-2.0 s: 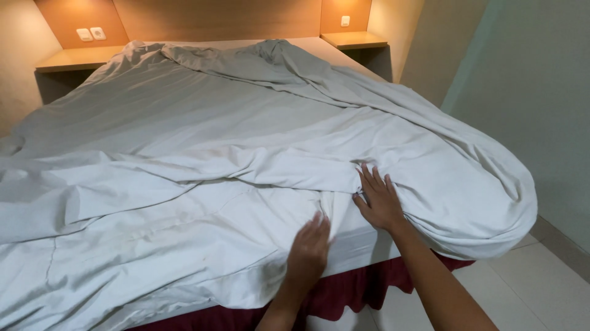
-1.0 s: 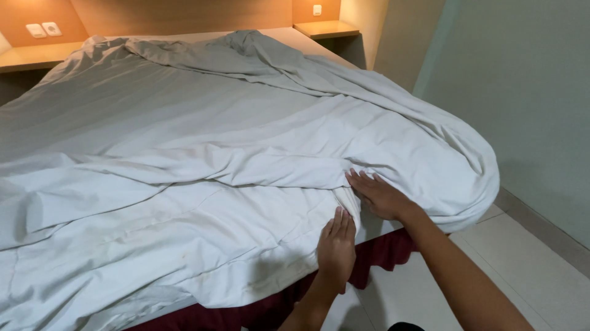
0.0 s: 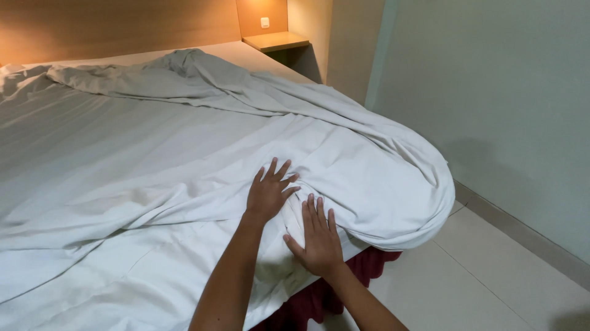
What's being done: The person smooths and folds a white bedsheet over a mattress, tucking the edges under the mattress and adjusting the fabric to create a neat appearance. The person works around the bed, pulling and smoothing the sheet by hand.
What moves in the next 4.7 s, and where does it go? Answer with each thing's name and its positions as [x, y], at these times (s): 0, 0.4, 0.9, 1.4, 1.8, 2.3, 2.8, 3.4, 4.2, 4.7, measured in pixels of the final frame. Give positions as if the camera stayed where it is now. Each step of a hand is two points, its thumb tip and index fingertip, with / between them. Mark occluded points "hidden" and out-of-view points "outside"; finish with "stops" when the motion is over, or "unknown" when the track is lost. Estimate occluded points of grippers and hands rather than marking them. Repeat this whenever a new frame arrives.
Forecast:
white bedsheet: [189, 175] [194, 172] [186, 178] [180, 177] [187, 169] [190, 167] [187, 168] [180, 174] [196, 165] [210, 159]
left hand: [297, 190]/[296, 176] [297, 196]/[297, 179] [297, 199]/[297, 181] [297, 199]/[296, 184] [295, 168]/[303, 151] [298, 186]/[302, 170] [288, 173]/[295, 164] [288, 174]/[294, 165] [321, 197]/[314, 159] [321, 184]/[318, 156]
right hand: [286, 237]/[308, 202] [284, 238]/[305, 204] [287, 244]/[307, 208] [332, 215]/[344, 179] [353, 177]/[345, 151] [318, 197]/[332, 169] [298, 212]/[300, 194] [297, 208]/[301, 189] [338, 205]/[357, 176] [321, 208]/[337, 178]

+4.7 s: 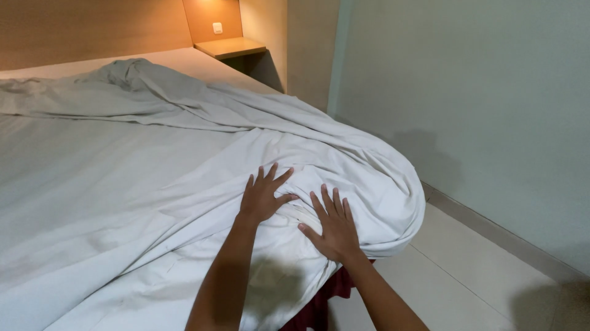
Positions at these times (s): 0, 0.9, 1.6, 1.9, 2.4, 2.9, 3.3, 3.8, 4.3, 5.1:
white bedsheet: [171, 184] [177, 180] [174, 185] [159, 188] [159, 182] [171, 171] [187, 169] [190, 171] [195, 174] [177, 181]
left hand: [298, 199]/[291, 169] [299, 192]/[292, 165] [279, 200]/[275, 176] [277, 199]/[277, 175] [278, 164]/[281, 159] [283, 157]/[287, 149] [302, 179]/[300, 139] [318, 194]/[315, 157] [325, 193]/[321, 158] [320, 246]/[325, 228]
right hand: [300, 226]/[314, 191] [304, 218]/[315, 186] [287, 222]/[300, 188] [289, 219]/[303, 187] [281, 199]/[313, 157] [346, 196]/[353, 152] [347, 212]/[361, 165] [320, 198]/[329, 165] [326, 194]/[333, 166] [332, 179]/[330, 157]

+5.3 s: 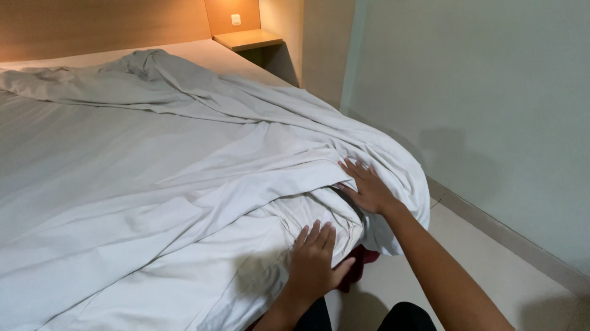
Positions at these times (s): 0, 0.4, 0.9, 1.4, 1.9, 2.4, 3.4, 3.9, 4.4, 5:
white bedsheet: [175, 179] [184, 175] [207, 156] [243, 156] [255, 168] [261, 170] [269, 162] [269, 142] [270, 152] [275, 139]
left hand: [348, 260]/[335, 231] [330, 200]/[314, 163] [311, 163]/[319, 141] [328, 186]/[331, 163] [344, 194]/[339, 171] [352, 189]/[344, 167] [344, 163]/[344, 151] [334, 139]/[323, 124] [358, 155]/[342, 153] [383, 153]/[366, 144]
right hand: [339, 187]/[340, 161] [356, 202]/[348, 169] [366, 159]/[361, 130] [368, 182]/[359, 154] [372, 190]/[364, 163] [377, 185]/[367, 161] [387, 171]/[368, 156] [359, 121]/[347, 105] [361, 133]/[352, 122] [367, 125]/[358, 111]

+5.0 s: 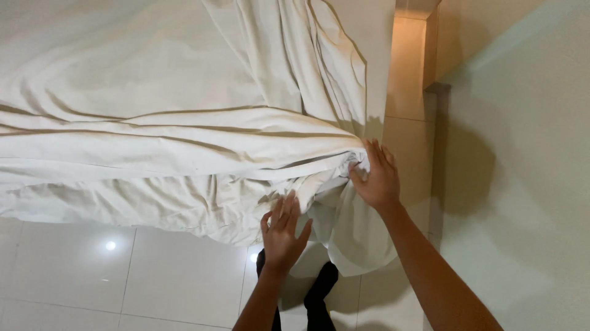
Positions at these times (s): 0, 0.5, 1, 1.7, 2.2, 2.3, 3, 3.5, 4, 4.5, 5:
white bedsheet: [175, 115] [182, 110] [198, 112] [225, 117] [230, 120] [233, 120] [249, 126] [225, 123] [179, 124] [183, 128] outside
left hand: [308, 220]/[296, 197] [281, 218]/[286, 207] [334, 198]/[336, 182] [359, 226]/[356, 204] [346, 250]/[356, 242] [353, 254]/[362, 246] [390, 278]/[402, 272] [324, 263]/[328, 241] [247, 229]/[231, 205] [233, 226]/[240, 208] [231, 267]/[241, 254]
right hand: [352, 167]/[367, 139] [394, 179]/[402, 152] [386, 207]/[410, 173] [389, 223]/[423, 185] [412, 229]/[427, 196] [383, 252]/[391, 202] [441, 240]/[450, 216] [375, 256]/[383, 227] [299, 243]/[313, 215] [308, 233]/[308, 222] [330, 280]/[332, 269]

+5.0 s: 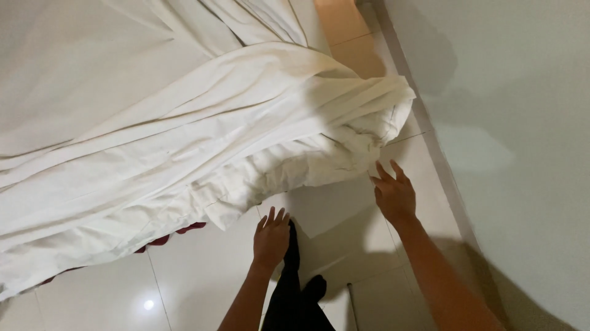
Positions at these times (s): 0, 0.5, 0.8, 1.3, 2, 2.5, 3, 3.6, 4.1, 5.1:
left hand: [283, 227]/[286, 213] [270, 222]/[264, 196] [240, 209]/[231, 176] [242, 50]/outside outside outside outside outside outside outside
right hand: [376, 187]/[372, 178] [383, 198]/[385, 169] [406, 185]/[415, 137] [494, 58]/outside outside outside outside outside outside outside

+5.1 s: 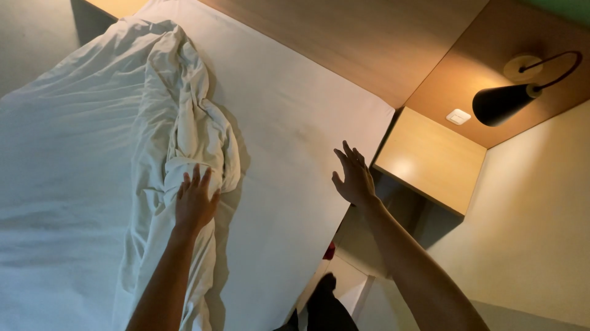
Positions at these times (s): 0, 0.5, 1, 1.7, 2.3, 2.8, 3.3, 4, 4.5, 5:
white bedsheet: [97, 184] [97, 184] [97, 184] [97, 184] [113, 227] [124, 234] [138, 241] [190, 218] [194, 203] [179, 200]
left hand: [219, 191]/[208, 168] [236, 171]/[224, 151] [251, 157]/[238, 142] [225, 152]/[208, 137] [213, 142]/[191, 133] [227, 151]/[205, 141] [242, 159]/[222, 151] [320, 155]/[310, 146] [314, 173]/[305, 156] [283, 167]/[272, 149]
right hand: [334, 174]/[336, 149] [330, 146]/[328, 123] [323, 125]/[317, 104] [271, 124]/[261, 108] [233, 149]/[207, 127] [238, 164]/[217, 138] [255, 162]/[236, 153] [331, 141]/[313, 136] [341, 158]/[329, 139] [316, 143]/[304, 123]

